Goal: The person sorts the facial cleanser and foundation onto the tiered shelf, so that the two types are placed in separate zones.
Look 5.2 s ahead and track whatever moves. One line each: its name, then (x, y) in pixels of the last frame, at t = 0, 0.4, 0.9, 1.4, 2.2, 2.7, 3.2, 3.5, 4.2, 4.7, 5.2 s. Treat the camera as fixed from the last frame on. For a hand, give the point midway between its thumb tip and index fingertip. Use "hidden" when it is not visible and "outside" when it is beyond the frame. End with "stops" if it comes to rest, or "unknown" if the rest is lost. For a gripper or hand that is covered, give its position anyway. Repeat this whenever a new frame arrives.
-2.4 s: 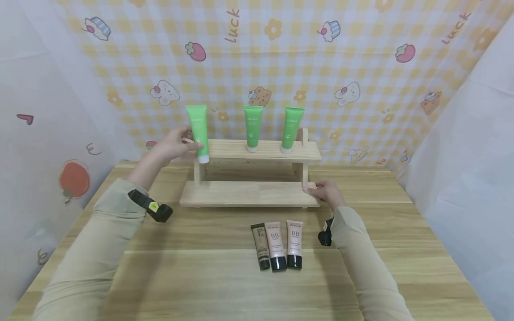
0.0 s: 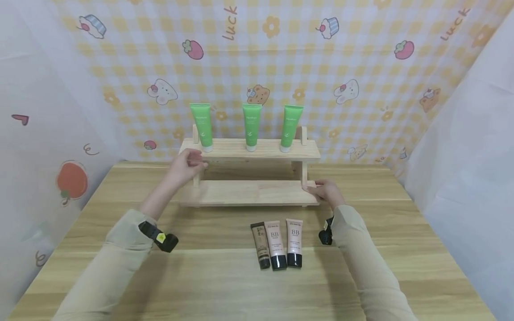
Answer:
slim brown foundation tube: (261, 245) (261, 245) (261, 245) (261, 245) (262, 245) (264, 245) (263, 244) (260, 241) (262, 234) (266, 222) (274, 210)
left hand: (199, 158) (214, 179) (229, 207) (243, 224) (258, 243) (263, 242) (262, 243) (259, 238) (261, 230) (266, 220) (273, 208)

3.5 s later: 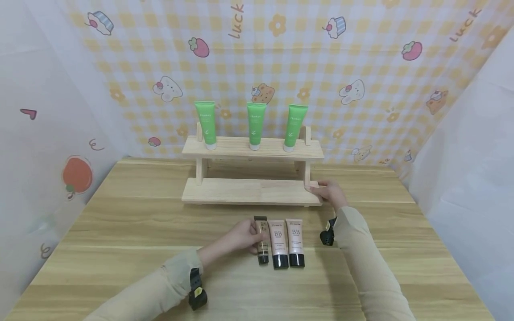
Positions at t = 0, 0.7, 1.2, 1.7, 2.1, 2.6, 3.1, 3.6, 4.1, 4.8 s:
slim brown foundation tube: (262, 240) (264, 233) (268, 221) (276, 209) (279, 199) (285, 190) (289, 182) stops
left hand: (261, 237) (263, 229) (268, 219) (275, 207) (279, 198) (284, 188) (289, 180) (291, 176) (291, 179) (284, 186)

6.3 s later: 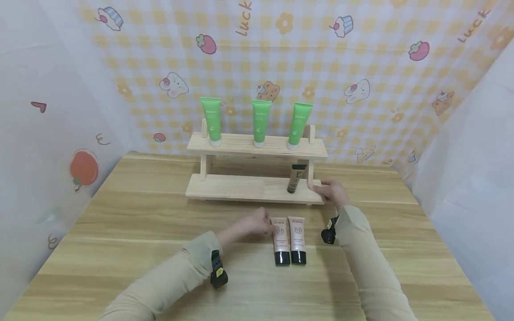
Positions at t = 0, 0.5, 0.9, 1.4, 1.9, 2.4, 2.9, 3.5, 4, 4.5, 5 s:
pink BB cream tube with black cap: (280, 241) (281, 241) (281, 240) (280, 238) (278, 237) (273, 225) (265, 207) (262, 190) (258, 179) (258, 172) (259, 174)
left hand: (272, 228) (277, 241) (281, 241) (280, 241) (277, 237) (271, 222) (263, 205) (258, 189) (255, 177) (255, 169) (256, 172)

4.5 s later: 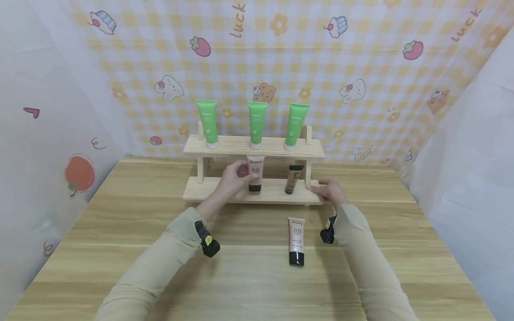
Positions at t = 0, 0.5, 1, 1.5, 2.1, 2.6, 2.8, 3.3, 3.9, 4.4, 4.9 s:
left hand: (252, 171) (253, 174) (251, 176) (245, 183) (251, 200) (266, 213) (273, 217) (289, 233) (298, 244) (299, 244) (295, 243)

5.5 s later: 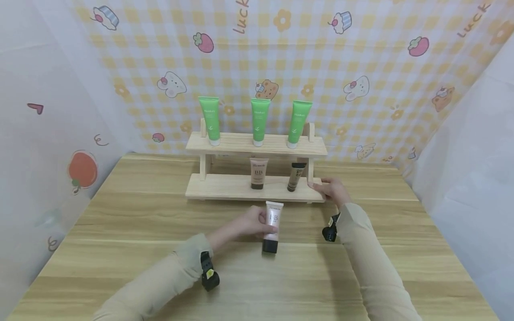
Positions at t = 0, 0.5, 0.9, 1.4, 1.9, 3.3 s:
pink BB cream tube with black cap: (272, 226) (254, 220) (239, 210) (229, 194) (219, 181) (213, 171)
left hand: (272, 229) (253, 220) (237, 211) (225, 196) (215, 184) (210, 173)

